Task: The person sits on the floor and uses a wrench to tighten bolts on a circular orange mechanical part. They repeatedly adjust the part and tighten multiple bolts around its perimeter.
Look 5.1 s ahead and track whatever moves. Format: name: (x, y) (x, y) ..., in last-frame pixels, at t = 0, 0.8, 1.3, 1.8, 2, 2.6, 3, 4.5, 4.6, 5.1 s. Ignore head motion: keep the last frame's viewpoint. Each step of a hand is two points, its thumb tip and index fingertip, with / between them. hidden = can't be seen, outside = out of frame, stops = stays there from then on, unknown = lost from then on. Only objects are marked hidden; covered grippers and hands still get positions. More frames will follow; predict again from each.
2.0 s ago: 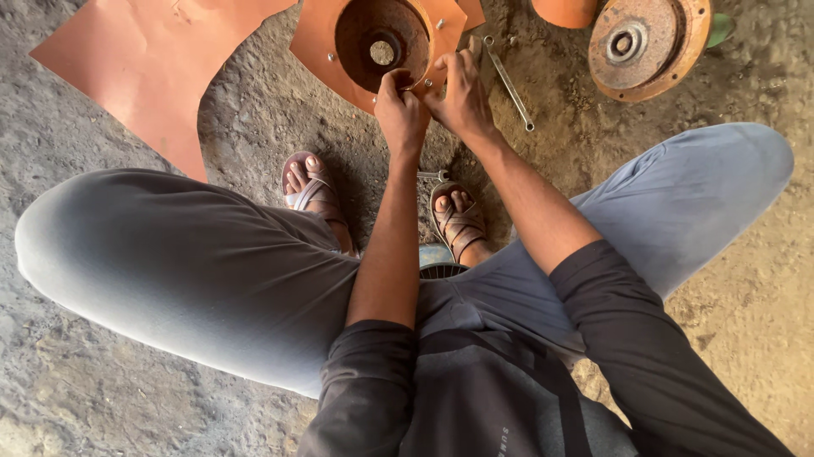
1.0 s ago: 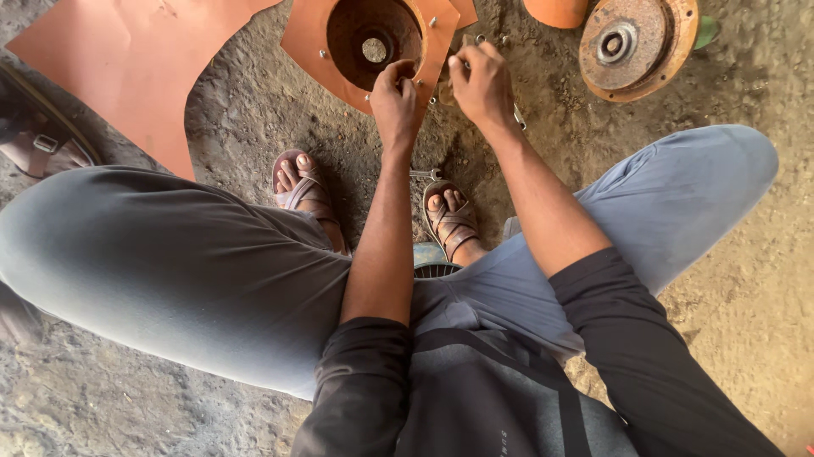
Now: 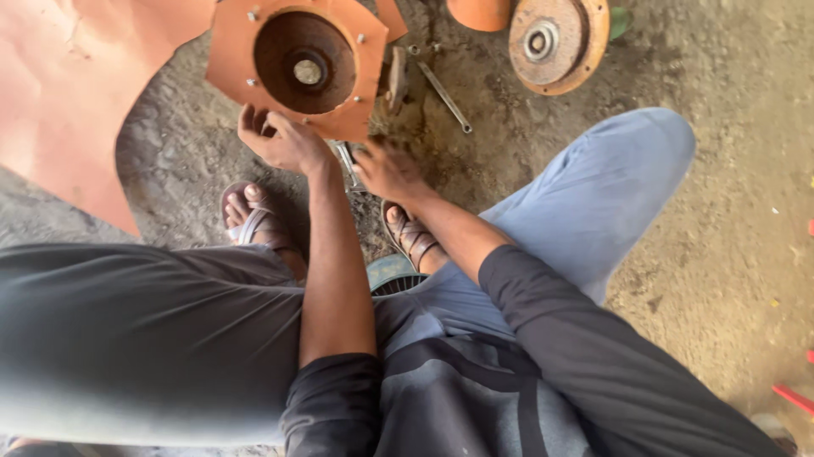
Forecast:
orange pump housing with gasket and bolts: (305, 63) (312, 58) (339, 65) (337, 70) (338, 73) (338, 75) (337, 73) (342, 71) stops
left hand: (257, 106)/(239, 95) (218, 123)/(274, 96) (288, 143)/(308, 146) (328, 138)/(337, 142) (345, 140)/(341, 145) (333, 140)/(341, 139) (349, 159)/(351, 147) (311, 137)/(307, 133) stops
right hand: (346, 156)/(351, 139) (370, 51)/(387, 92) (359, 120)/(369, 139) (355, 147)/(393, 127) (366, 164)/(391, 155) (343, 166)/(366, 163) (344, 171)/(366, 162) (388, 102)/(386, 97) stops

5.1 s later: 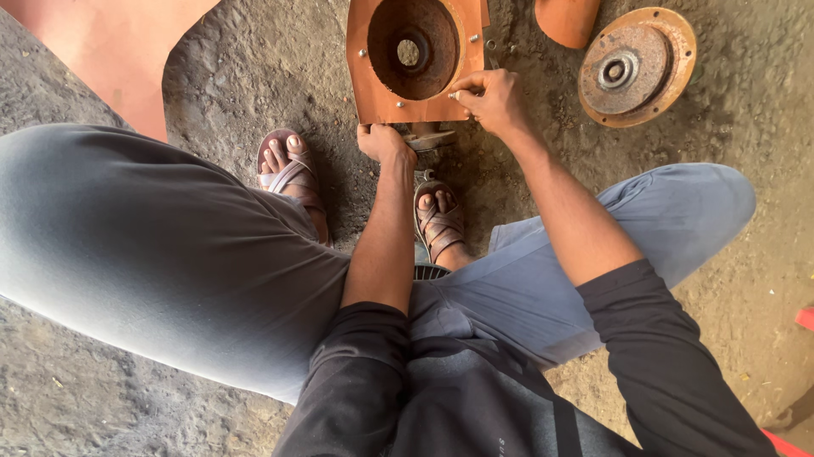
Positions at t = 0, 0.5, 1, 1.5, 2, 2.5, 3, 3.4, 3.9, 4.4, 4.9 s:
small steel nut: (453, 95) (456, 95) (457, 95) (464, 84) (472, 73) (481, 60) (462, 86) (454, 90) stops
left hand: (369, 105)/(366, 97) (368, 101)/(366, 94) (369, 104)/(369, 95) (365, 105)/(358, 97) (428, 25)/(425, 28) (451, 85)/(458, 44) (457, 99)/(453, 77) (460, 102)/(452, 82) (453, 95)/(452, 78) stops
right hand: (454, 87)/(450, 82) (446, 95)/(452, 88) (445, 103)/(452, 80) (448, 111)/(462, 72) (455, 63)/(458, 29) (468, 56)/(475, 40) (455, 83)/(453, 62) (452, 89)/(451, 73) stops

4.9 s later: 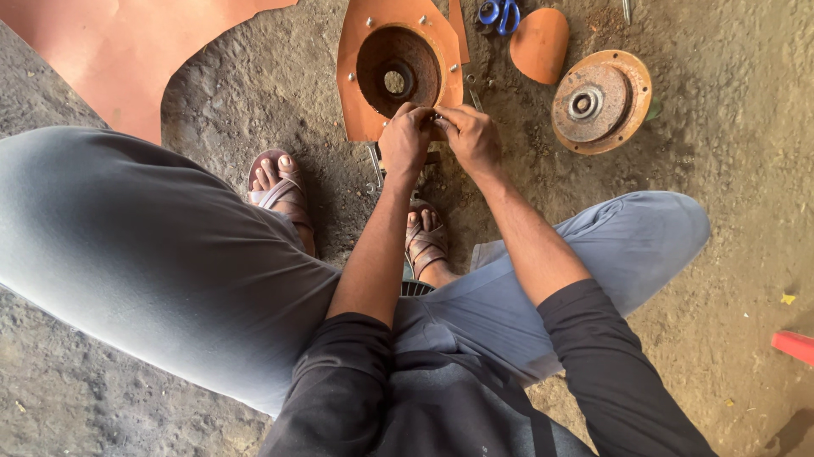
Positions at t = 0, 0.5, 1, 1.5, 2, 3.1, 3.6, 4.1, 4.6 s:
right hand: (434, 115)/(434, 100) (433, 117)/(440, 106) (431, 119)/(431, 103) (430, 116)/(440, 112) (433, 121)/(433, 106) (432, 117)/(436, 107) (425, 125)/(441, 113) (427, 132)/(445, 122) (434, 135)/(441, 118)

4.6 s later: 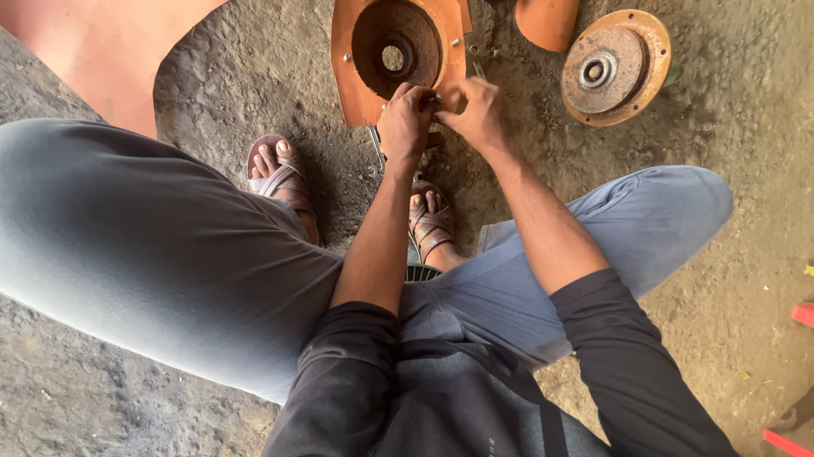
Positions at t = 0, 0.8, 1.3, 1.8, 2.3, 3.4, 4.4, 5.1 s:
short silver wrench: hidden hidden hidden hidden (423, 177) (425, 149) (417, 145) (417, 144)
small steel nut: (436, 98) (414, 109) (400, 116) stops
left hand: (436, 98)/(434, 92) (441, 116)/(428, 92) (424, 138)/(425, 127) (392, 146)/(387, 134) (404, 125)/(390, 117) (403, 131)/(402, 126) (399, 123)/(399, 117) (394, 116)/(394, 110)
right hand: (436, 113)/(443, 94) (427, 94)/(438, 89) (425, 183)/(437, 181) (413, 175)/(417, 168) (425, 164)/(421, 159) (408, 131)/(403, 140) (399, 124)/(396, 123) (399, 121)/(395, 115)

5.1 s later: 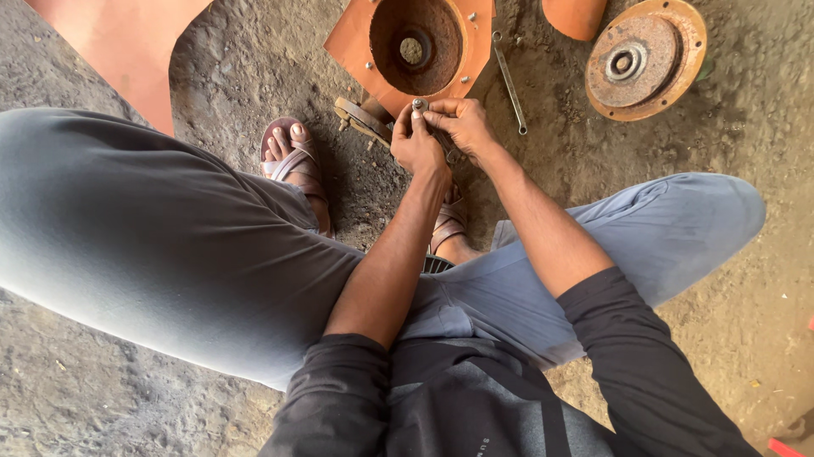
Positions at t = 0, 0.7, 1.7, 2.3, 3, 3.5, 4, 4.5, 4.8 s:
long silver ring wrench: (510, 84) (509, 78) (510, 51) (441, 39) (465, 47) (473, 72) (479, 87) (481, 107) (484, 116)
left hand: (411, 102)/(411, 96) (410, 105)/(416, 105) (410, 97)/(413, 95) (412, 99)/(413, 96) (413, 99)/(414, 97) (407, 96)/(414, 95) (416, 97)/(432, 115) (412, 101)/(427, 124) (417, 99)/(434, 122)
right hand: (416, 108)/(412, 101) (475, 67)/(477, 72) (460, 69)/(476, 51) (418, 89)/(422, 55) (428, 89)/(441, 64) (426, 96)/(459, 79) (430, 104)/(465, 89) (434, 105)/(468, 105) (439, 105)/(473, 112)

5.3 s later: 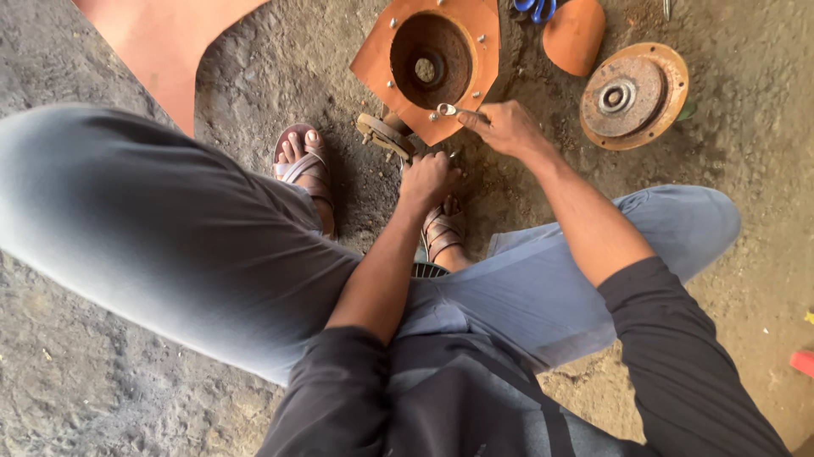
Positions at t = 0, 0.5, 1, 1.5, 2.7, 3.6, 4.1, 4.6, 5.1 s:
long silver ring wrench: (493, 121) (489, 89) (475, 74) (472, 154) (465, 166) (460, 161) (458, 162) (453, 165) (453, 154)
short silver wrench: (440, 161) (419, 156) stops
left hand: (463, 158)/(447, 160) (324, 86)/(355, 87) (356, 74)/(367, 89) (352, 79)/(367, 102) (360, 84)/(374, 112) (424, 83)/(420, 80) (445, 101)/(444, 96) (442, 107)/(443, 99) (435, 120)/(447, 101)
right hand: (447, 118)/(474, 124) (436, 117)/(467, 99) (450, 111)/(480, 84) (502, 195)/(487, 185) (456, 208)/(464, 197) (464, 174)/(460, 193) (463, 174)/(459, 193) (455, 171)/(450, 190) (450, 121)/(442, 152)

